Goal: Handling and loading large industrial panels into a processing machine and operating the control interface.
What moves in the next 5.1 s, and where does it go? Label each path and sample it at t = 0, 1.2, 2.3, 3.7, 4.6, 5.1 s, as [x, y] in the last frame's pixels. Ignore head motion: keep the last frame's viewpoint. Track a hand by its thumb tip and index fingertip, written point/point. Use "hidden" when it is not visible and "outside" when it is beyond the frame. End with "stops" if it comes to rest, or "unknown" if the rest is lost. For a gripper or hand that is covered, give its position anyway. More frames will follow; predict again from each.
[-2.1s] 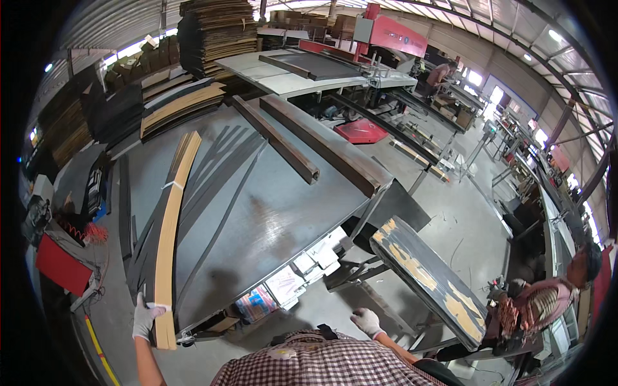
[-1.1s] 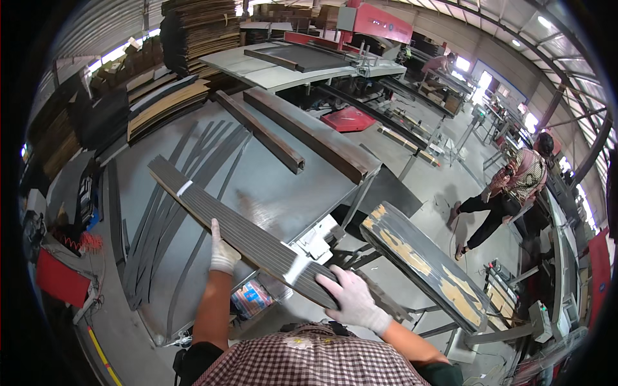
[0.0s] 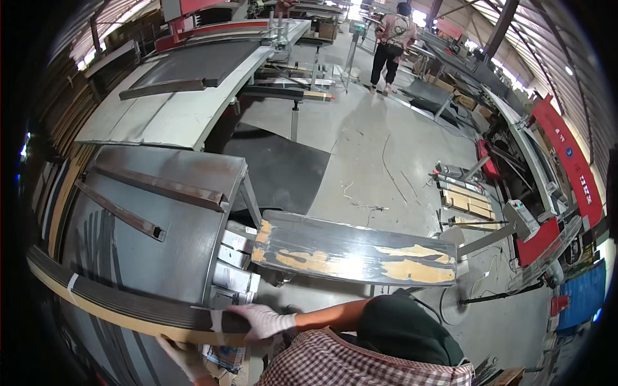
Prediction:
tan-faced strip bundle with white bands: [130, 311] [126, 370] hidden hidden hidden hidden
left hand: [162, 335]/[160, 319] outside outside unknown
right hand: [247, 340]/[230, 304] outside/[252, 379] unknown

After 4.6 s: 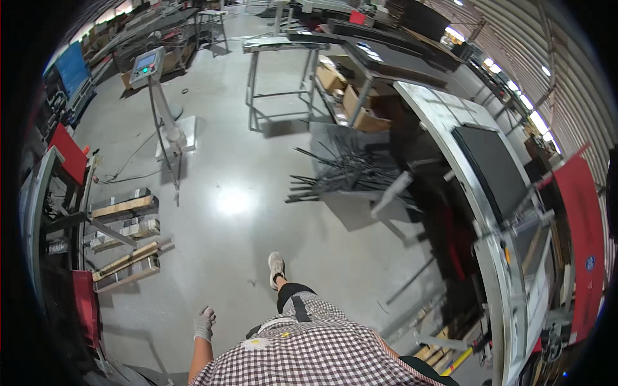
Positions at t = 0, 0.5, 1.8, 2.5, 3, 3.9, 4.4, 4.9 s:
bundle of black strips: [309, 40] [309, 40] [309, 40] [309, 40] [325, 36] [344, 35] [344, 35] [350, 23]
roll of black tape: hidden hidden [365, 36] [365, 36] [365, 36] [365, 36] [368, 35] [346, 26]
left hand: [205, 308]/[210, 311] [192, 229]/[196, 234] [220, 58]/[219, 58] [277, 42]/[277, 44] [338, 39]/[336, 43] [347, 35]/[347, 39] [343, 35]/[343, 40] [341, 27]/[343, 29]
right hand: [357, 324]/[351, 330] [268, 126]/[269, 130] [281, 49]/[282, 54] [279, 52]/[277, 58] [337, 34]/[346, 35] [337, 36]/[342, 42] [365, 39]/[366, 38] [341, 25]/[344, 25]

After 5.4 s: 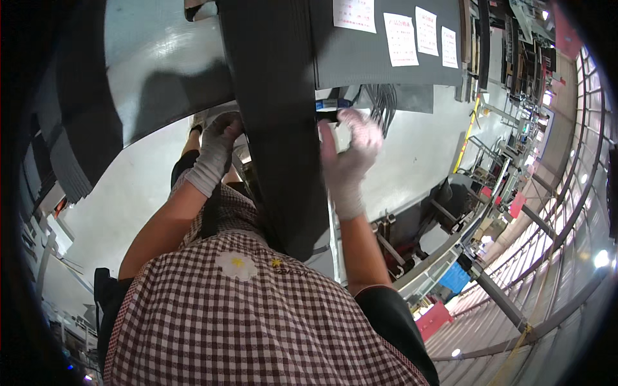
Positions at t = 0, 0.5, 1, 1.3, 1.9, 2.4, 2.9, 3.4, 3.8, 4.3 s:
bundle of black strips: [280, 125] [267, 108] [276, 123] [282, 140] [281, 131] [283, 162] [283, 161] [273, 126] [273, 126] [269, 101]
roll of black tape: [331, 109] [343, 119] [274, 139] [299, 136] [312, 124] [319, 117] [297, 126] [265, 140] [330, 101] [342, 119]
left hand: [239, 125]/[243, 118] [293, 125]/[294, 112] [257, 149]/[263, 125] [277, 142]/[288, 116] [247, 116]/[225, 92] [251, 116]/[239, 98] [270, 110]/[227, 89] [223, 166]/[222, 154] [234, 108]/[238, 104] [279, 126]/[280, 116]
right hand: [310, 127]/[335, 110] [246, 156]/[282, 119] [259, 160]/[296, 114] [310, 148]/[313, 131] [313, 119]/[309, 104] [303, 122]/[309, 110] [311, 122]/[316, 118] [262, 181]/[239, 151] [313, 110]/[330, 105] [248, 131]/[271, 102]

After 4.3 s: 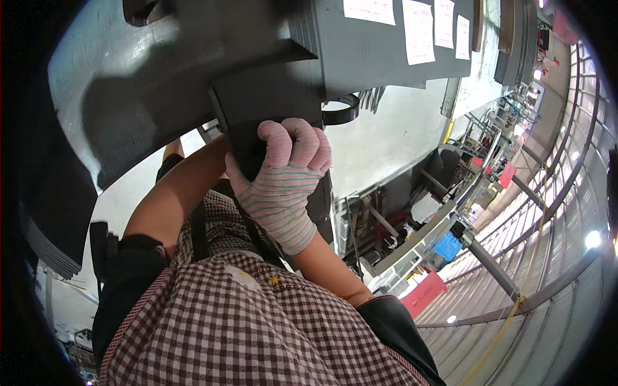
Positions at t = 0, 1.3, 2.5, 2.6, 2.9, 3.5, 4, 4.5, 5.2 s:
bundle of black strips: [277, 154] [301, 182] [273, 192] [274, 189] [228, 166] hidden hidden hidden hidden
roll of black tape: [338, 109] [315, 125] [344, 239] [343, 239] hidden hidden hidden hidden hidden
left hand: [269, 120]/[268, 108] [285, 157]/[301, 141] [221, 101]/[196, 79] [227, 113]/[203, 91] [118, 106]/[165, 65] [107, 285]/[102, 247] [58, 289]/[48, 275] unknown
right hand: [242, 155]/[268, 124] [306, 119]/[309, 114] [315, 260]/[325, 234] [312, 262]/[324, 234] [310, 285]/[321, 255] unknown

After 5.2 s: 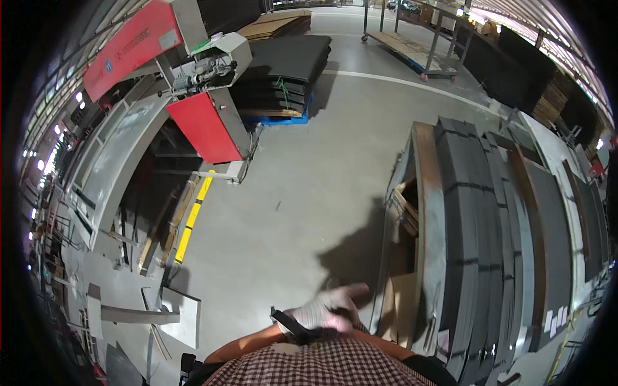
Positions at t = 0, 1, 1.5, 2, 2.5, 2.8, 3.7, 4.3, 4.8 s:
roll of black tape: [291, 325] [290, 105] [291, 102] [287, 107] [313, 75] [327, 60] [341, 38] [352, 32] [383, 16]
green plastic strap: [282, 91] [282, 91] [285, 96] [281, 104] [277, 69] [317, 52] [359, 24] [380, 26] [376, 20]
large black sheet: [285, 56] [285, 56] [285, 56] [285, 56] [291, 61] [286, 51] [322, 34] stops
left hand: [347, 329]/[360, 310] [297, 92]/[299, 97] [293, 95]/[285, 98] [286, 103]/[286, 105] [303, 73]/[302, 73] [322, 54]/[325, 58] [346, 34]/[346, 37] [354, 31]/[347, 27] [382, 10]/[385, 12]

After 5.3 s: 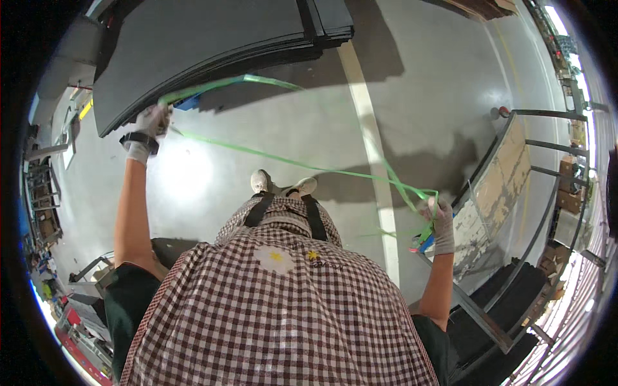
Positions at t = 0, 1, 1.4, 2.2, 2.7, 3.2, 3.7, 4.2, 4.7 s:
roll of black tape: [139, 142] [168, 215] [186, 252] [205, 268] [212, 261] [216, 262] [186, 226] [165, 208] [147, 193]
green plastic strap: [381, 179] [190, 186] [194, 197] [193, 219] [179, 232] [176, 208] [247, 136] [169, 156] hidden
left hand: [165, 101]/[165, 109] [135, 179]/[140, 173] [189, 209]/[192, 196] [181, 230]/[192, 219] [166, 246]/[171, 224] [218, 237]/[211, 230] [190, 201]/[190, 198] [177, 184]/[178, 181] [160, 171]/[162, 168]
right hand: [426, 202]/[423, 204] [198, 186]/[192, 174] [191, 203]/[193, 200] [207, 233]/[204, 232] [177, 240]/[161, 245] [167, 208]/[160, 210] [225, 189]/[230, 184] [167, 126]/[167, 113] [159, 187]/[160, 188]

